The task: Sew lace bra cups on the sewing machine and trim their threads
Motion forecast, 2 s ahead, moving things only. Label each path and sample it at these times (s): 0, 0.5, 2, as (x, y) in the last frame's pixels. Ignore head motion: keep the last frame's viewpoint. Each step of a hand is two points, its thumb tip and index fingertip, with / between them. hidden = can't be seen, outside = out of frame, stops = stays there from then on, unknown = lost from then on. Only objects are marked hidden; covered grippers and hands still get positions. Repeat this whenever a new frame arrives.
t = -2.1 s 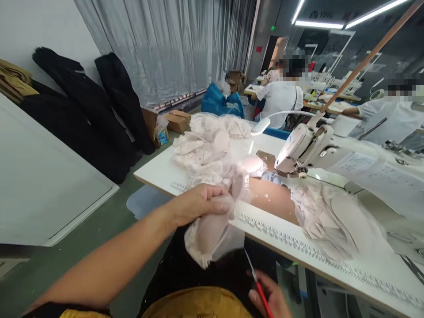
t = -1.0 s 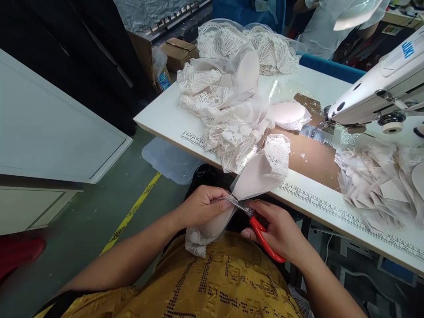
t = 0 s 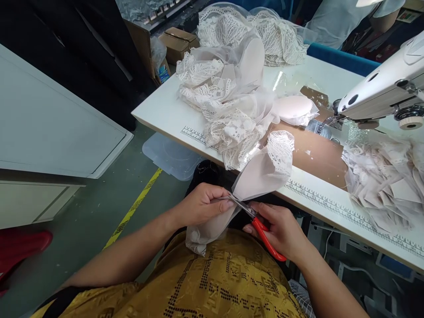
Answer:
red and yellow handled scissors: (257, 224) (263, 229) (261, 237)
pale pink lace bra cup: (266, 166) (266, 166) (221, 236)
left hand: (235, 204)/(231, 211) (224, 198)/(231, 195) (238, 219)/(246, 222)
right hand: (245, 230)/(245, 213) (249, 230)/(251, 220) (245, 243)/(245, 221)

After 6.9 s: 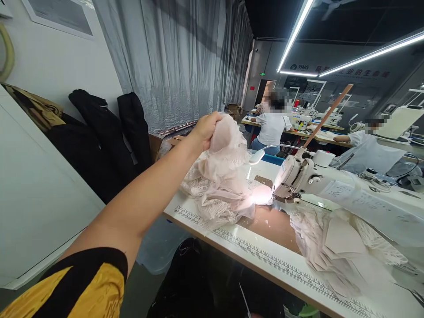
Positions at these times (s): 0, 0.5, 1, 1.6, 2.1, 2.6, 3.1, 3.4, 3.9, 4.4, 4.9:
red and yellow handled scissors: hidden outside (220, 297) (217, 295) (220, 291) (234, 284) (238, 304) outside outside (225, 317) outside
pale pink lace bra cup: hidden (192, 275) (179, 288) (181, 286) (180, 280) (201, 252) hidden hidden hidden hidden hidden
pale pink lace bra cup: hidden (223, 218) (215, 235) (215, 235) (215, 235) (223, 236) (178, 283) (179, 286) (177, 285) (179, 290) (181, 291)

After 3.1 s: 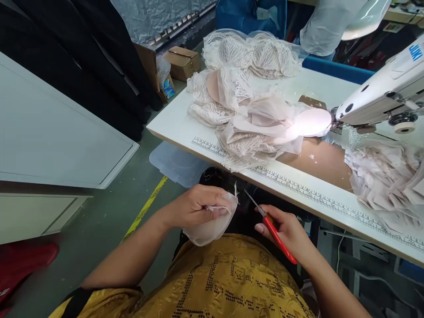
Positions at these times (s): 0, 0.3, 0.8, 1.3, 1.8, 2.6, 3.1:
red and yellow handled scissors: (270, 225) (267, 235) (267, 236) (258, 235) (257, 234) (273, 232) hidden
pale pink lace bra cup: (211, 219) (211, 218) (208, 217) (212, 223) (214, 223) outside hidden
left hand: (226, 214)/(237, 216) (227, 214)/(238, 216) (222, 215)/(237, 215) (228, 221)/(243, 222) (230, 221)/(242, 222) unknown
right hand: (256, 228)/(255, 221) (254, 241)/(253, 232) (252, 241)/(250, 229) (242, 242)/(241, 219) (244, 239)/(247, 228) (262, 231)/(263, 230) (286, 235)/(276, 229)

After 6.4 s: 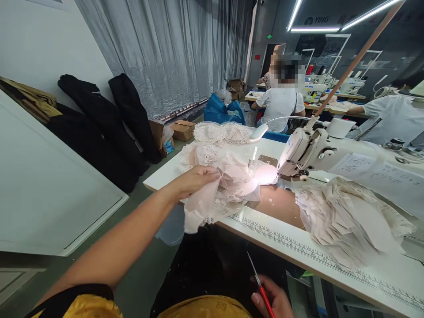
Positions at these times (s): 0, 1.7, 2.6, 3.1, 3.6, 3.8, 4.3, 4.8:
red and yellow handled scissors: (263, 292) outside outside (368, 314) (314, 287) (272, 278) (281, 281) (289, 296)
stack of pale pink lace bra cups: (348, 219) (348, 219) (357, 203) (340, 196) stops
pale pink lace bra cup: (201, 200) (224, 213) (224, 213) (224, 213) (210, 218) (210, 204) (226, 138) (195, 122)
pale pink lace bra cup: hidden hidden hidden hidden hidden hidden (232, 174) (238, 118)
left hand: (223, 177)/(219, 186) (252, 219)/(251, 188) (335, 215)/(352, 185) (334, 256)/(347, 221) (213, 203)/(206, 207) (218, 190)/(208, 198) (240, 118)/(237, 121) (219, 76)/(229, 93)
right hand: (251, 296)/(248, 284) (387, 309)/(390, 290) outside/(423, 315) unknown

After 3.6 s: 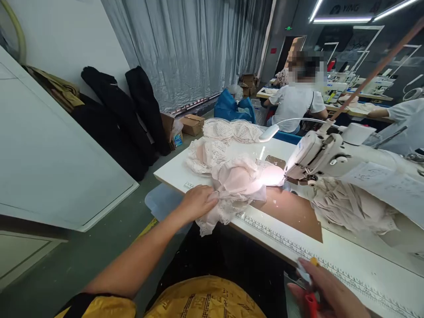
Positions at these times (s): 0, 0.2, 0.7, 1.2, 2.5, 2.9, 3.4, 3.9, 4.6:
red and yellow handled scissors: (310, 290) (270, 275) (278, 279) (285, 294) (252, 277) (249, 275) (249, 276) (259, 284) (264, 286)
pale pink lace bra cup: (213, 212) (215, 199) (236, 136) (208, 120) (213, 260) (214, 260) (215, 263) (217, 251) hidden
pale pink lace bra cup: hidden hidden (238, 172) (250, 118) (261, 221) (261, 221) (261, 221) (261, 221) (215, 260)
left hand: (218, 198)/(211, 201) (224, 186)/(213, 193) (252, 116)/(248, 120) (235, 75)/(243, 92) (230, 238)/(231, 246) (230, 241)/(231, 249) (231, 242)/(231, 252) (228, 241)/(235, 240) (235, 246)/(235, 258)
right hand: (287, 282)/(291, 257) (258, 272)/(260, 248) (261, 274)/(267, 252) (267, 289)/(272, 264) (237, 281)/(239, 256) (235, 278)/(237, 250) (238, 276)/(239, 261) (244, 282)/(247, 276) (252, 285)/(252, 274)

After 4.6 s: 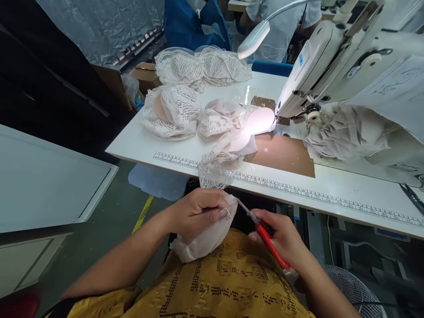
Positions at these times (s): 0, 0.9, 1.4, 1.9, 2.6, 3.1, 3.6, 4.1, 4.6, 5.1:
red and yellow handled scissors: (262, 231) (251, 234) (251, 234) (253, 236) (269, 246) (263, 232) (260, 231) (257, 231) (258, 234) (228, 220)
pale pink lace bra cup: (205, 233) (203, 234) (204, 233) (206, 234) (396, 235) (301, 160) (302, 169) stops
pale pink lace bra cup: (219, 166) (219, 166) (219, 166) (219, 166) (219, 166) (219, 166) (219, 166) (215, 162) (187, 183) (176, 225)
left hand: (226, 213)/(229, 223) (222, 220)/(233, 223) (223, 220)/(235, 223) (225, 221)/(235, 224) (392, 242)/outside (322, 195)/(319, 176) (317, 197)/(316, 160) (214, 140)/(216, 141) (200, 148)/(199, 155) (184, 195)/(190, 198)
right hand: (251, 234)/(250, 224) (239, 242)/(237, 222) (238, 244)/(237, 224) (242, 236)/(244, 230) (248, 230)/(250, 229) (252, 230)/(253, 231) (249, 233)/(247, 227) (248, 232)/(245, 228) (245, 236)/(243, 227) (214, 229)/(217, 221)

